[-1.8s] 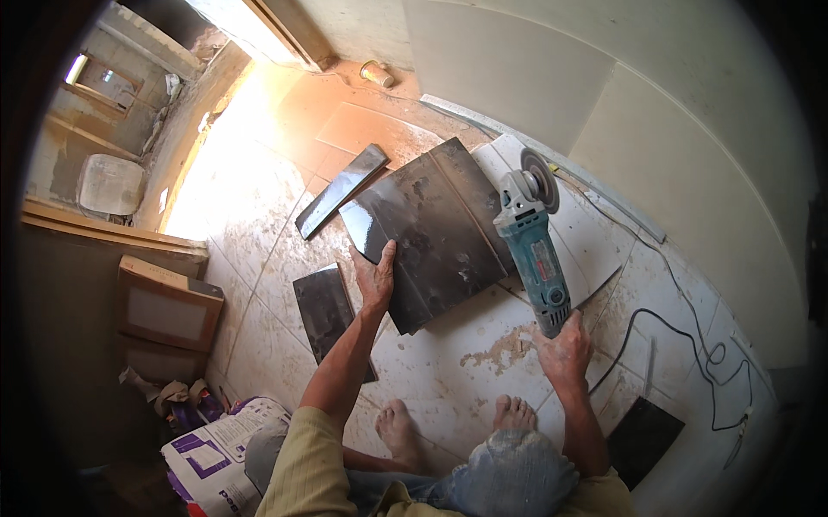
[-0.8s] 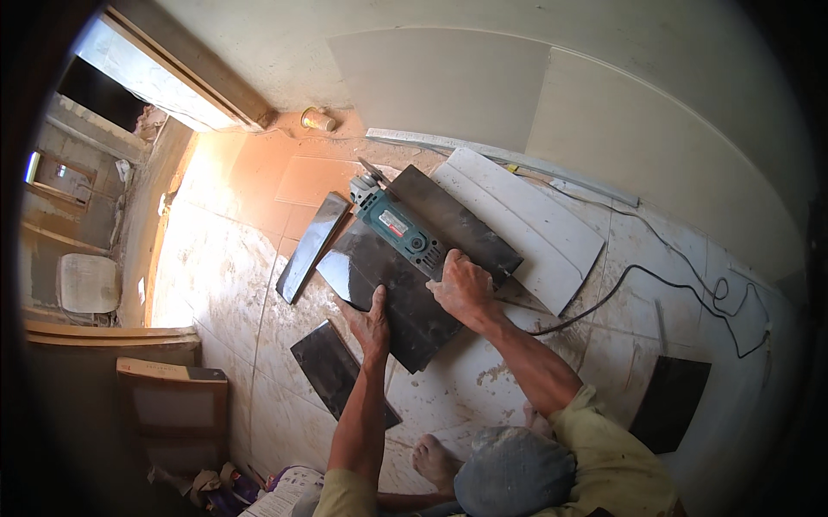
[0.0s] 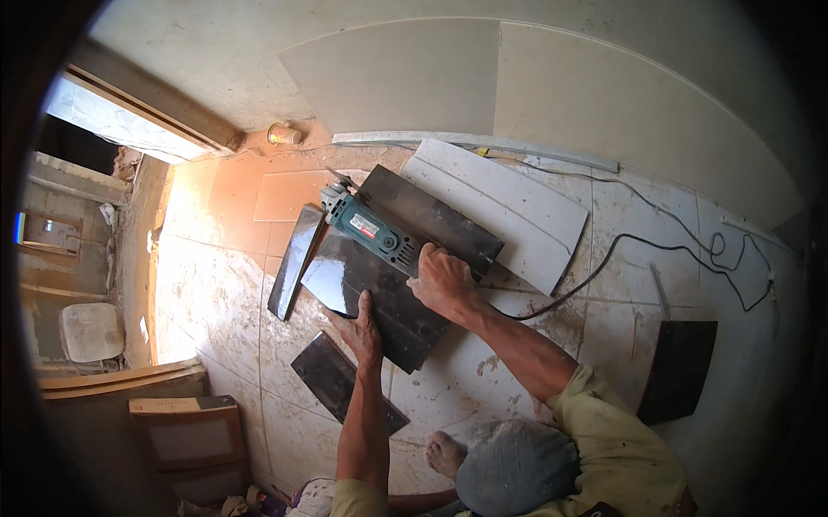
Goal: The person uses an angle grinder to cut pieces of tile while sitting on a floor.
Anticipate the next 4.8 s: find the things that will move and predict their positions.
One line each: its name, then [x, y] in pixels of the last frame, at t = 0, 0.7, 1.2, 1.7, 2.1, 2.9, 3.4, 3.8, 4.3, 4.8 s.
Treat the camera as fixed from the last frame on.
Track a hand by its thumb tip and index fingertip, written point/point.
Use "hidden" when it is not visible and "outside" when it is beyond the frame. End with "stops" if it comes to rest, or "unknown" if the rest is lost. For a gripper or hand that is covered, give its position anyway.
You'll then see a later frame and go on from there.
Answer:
teal angle grinder: [366, 227] [364, 227] [371, 230] [381, 239] [387, 243] [404, 254] [414, 262] [421, 268] [437, 273] [553, 250]
large dark glossy tile: [393, 273] [393, 272] [392, 274] [393, 274] [393, 275] [394, 276] [393, 279] [394, 278] [386, 288] [387, 291]
left hand: [365, 295]/[327, 294] [366, 294]/[327, 298] [364, 294]/[329, 292] [366, 294]/[332, 291] [364, 294]/[332, 290] [364, 295]/[332, 289] [363, 295]/[330, 289] [365, 294]/[329, 289] [363, 293]/[327, 293] [411, 272]/[410, 223]
right hand: [412, 281]/[432, 259] [415, 276]/[429, 260] [419, 285]/[435, 265] [424, 294]/[445, 273] [432, 299]/[453, 278] [449, 312]/[470, 291] [459, 321]/[480, 298] [467, 326]/[487, 305] [481, 338]/[503, 316] [566, 328]/[590, 314]

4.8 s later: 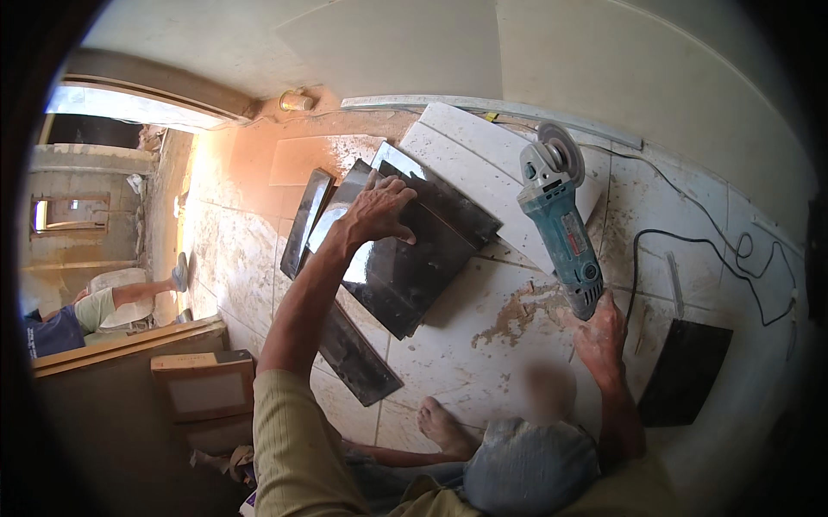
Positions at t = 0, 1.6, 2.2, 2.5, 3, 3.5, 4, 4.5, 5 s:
teal angle grinder: [563, 226] [607, 217] [621, 212] [614, 214] [612, 210] [599, 204] [581, 210] [575, 211] [547, 207]
narrow dark tile strip: [442, 195] [420, 180] [306, 151] [310, 183] [301, 216] [289, 225] [325, 216] [367, 211] [377, 207]
left hand: [415, 237]/[416, 188] [377, 145]/[366, 140] [258, 201]/[264, 199] [279, 232]/[284, 228] [315, 239]/[313, 233] [297, 255]/[301, 246] [346, 265]/[342, 264] [386, 256]/[387, 259] [393, 251]/[386, 259]
right hand: [567, 313]/[595, 301] [599, 306]/[622, 287] [611, 309]/[634, 286] [608, 311]/[629, 289] [607, 310]/[629, 274] [598, 300]/[617, 277] [585, 306]/[602, 285] [580, 308]/[597, 286] [567, 298]/[587, 282]

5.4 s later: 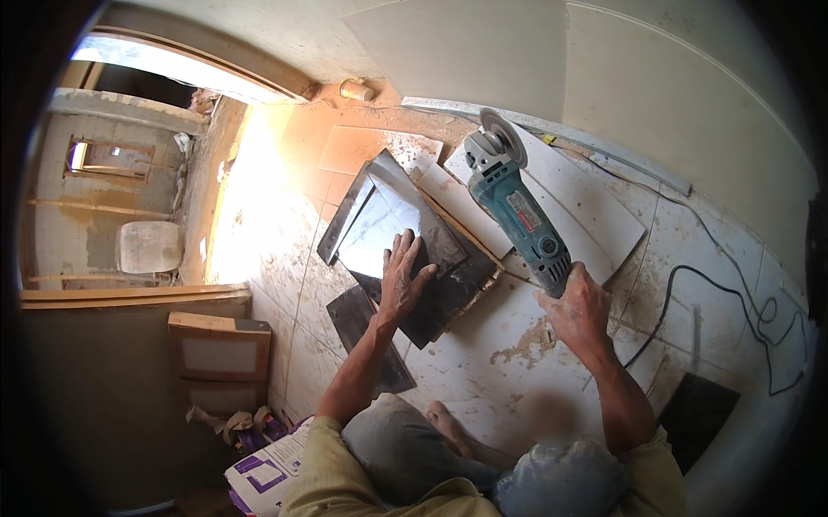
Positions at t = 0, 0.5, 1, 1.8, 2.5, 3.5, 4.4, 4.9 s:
teal angle grinder: [516, 209] [403, 196] [396, 194] [396, 196] [406, 210] [442, 214] [577, 229] [609, 244]
narrow dark tile strip: [418, 213] [410, 213] [408, 209] [405, 211] [413, 213] [400, 212] [384, 217] [341, 234]
left hand: [437, 269]/[418, 238] [438, 274]/[422, 239] [431, 271]/[423, 239] [432, 268]/[425, 237] [431, 270]/[422, 238] [442, 268]/[420, 233] [410, 211]/[376, 187] [343, 212]/[352, 203]
right hand: [542, 294]/[569, 280] [435, 262]/[463, 243] [429, 252]/[447, 240] [424, 259]/[448, 244] [433, 274]/[454, 263] [458, 295]/[491, 282] [569, 321]/[596, 311] [591, 329]/[617, 315]

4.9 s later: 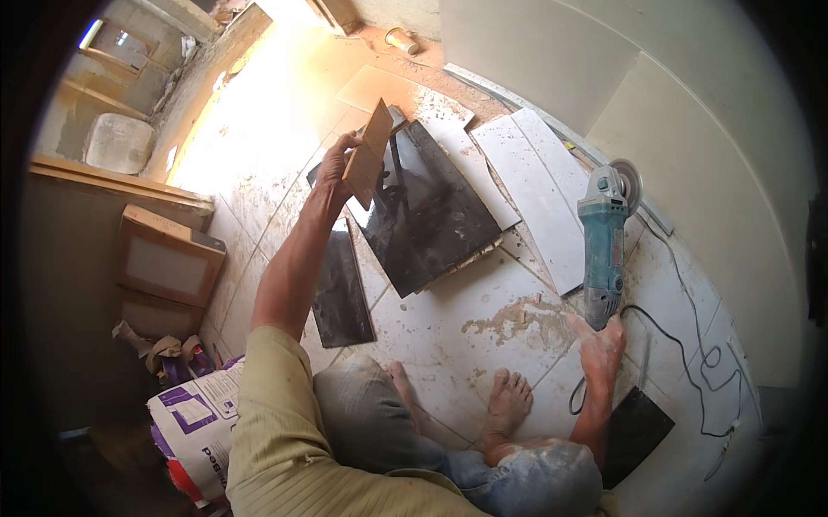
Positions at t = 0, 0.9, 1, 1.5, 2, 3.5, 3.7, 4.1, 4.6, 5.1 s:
teal angle grinder: [604, 246] [603, 247] [603, 253] [612, 283] [605, 290] [607, 272] [599, 266] [596, 261] [583, 240] [506, 186]
large dark glossy tile: [426, 209] [426, 209] [426, 209] [426, 209] [423, 216] [433, 205] [440, 202] [446, 196] [450, 197] [441, 192]
narrow dark tile strip: [369, 154] [308, 177] stops
left hand: [361, 141]/[368, 138] [317, 175]/[303, 163] [324, 179]/[307, 163] [327, 175]/[307, 155] [423, 182]/[437, 141] [381, 223]/[385, 234] [396, 223]/[402, 228] [405, 219]/[397, 234] [412, 225]/[394, 243] [431, 267]/[418, 217]
right hand: [574, 315]/[595, 310] [582, 335]/[594, 323] [577, 340]/[591, 327] [583, 366]/[596, 362] [577, 370]/[591, 370] [578, 353]/[594, 345] [575, 347]/[590, 339] [571, 341]/[587, 330] [562, 320]/[586, 317] [512, 266]/[541, 261]

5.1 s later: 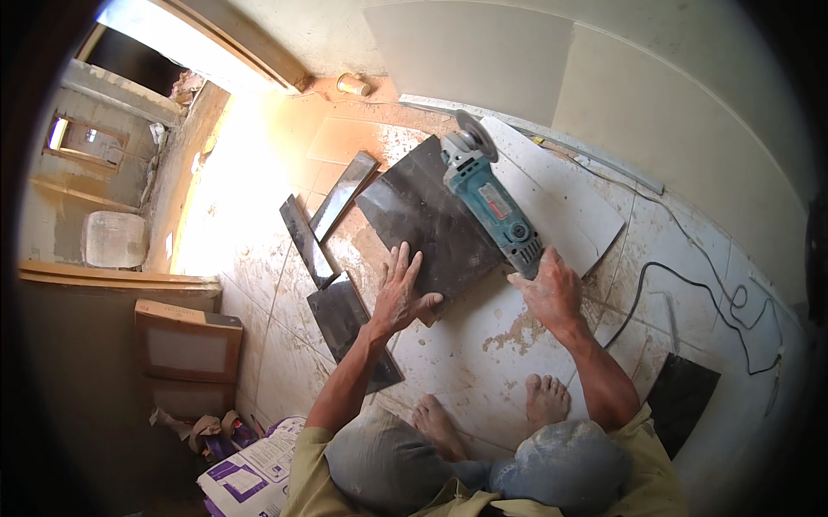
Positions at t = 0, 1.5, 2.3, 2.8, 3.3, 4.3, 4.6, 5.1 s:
teal angle grinder: [489, 200] [402, 189] [404, 188] [404, 188] [404, 188] [412, 196] [415, 199] [422, 203]
right hand: [516, 276]/[543, 263] [437, 248]/[458, 233] [439, 248]/[459, 234] [439, 248]/[459, 232] [441, 247]/[460, 231] [447, 255]/[467, 240] [450, 259]/[471, 244] [457, 264]/[478, 251]

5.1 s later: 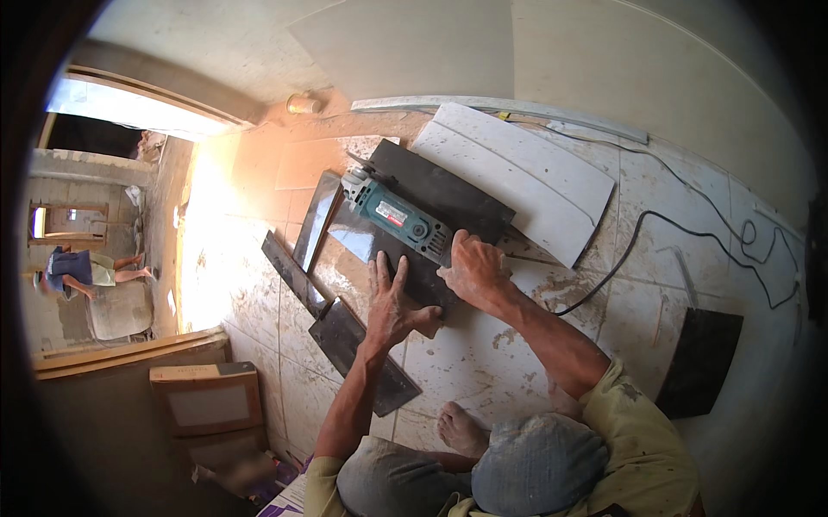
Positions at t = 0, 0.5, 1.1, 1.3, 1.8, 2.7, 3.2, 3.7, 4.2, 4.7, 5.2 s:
teal angle grinder: [393, 213] [399, 220] [411, 229] [413, 230] [419, 235] [428, 242] [432, 246] [437, 248] [445, 253] [447, 257] [451, 260]
right hand: [445, 267]/[464, 249] [454, 275]/[473, 255] [462, 287]/[483, 266] [463, 289]/[484, 266] [470, 292]/[491, 270] [480, 299]/[501, 278] [484, 304]/[505, 283] [489, 306]/[509, 286] [495, 313]/[516, 291] [502, 318]/[520, 297] [510, 320]/[524, 303]

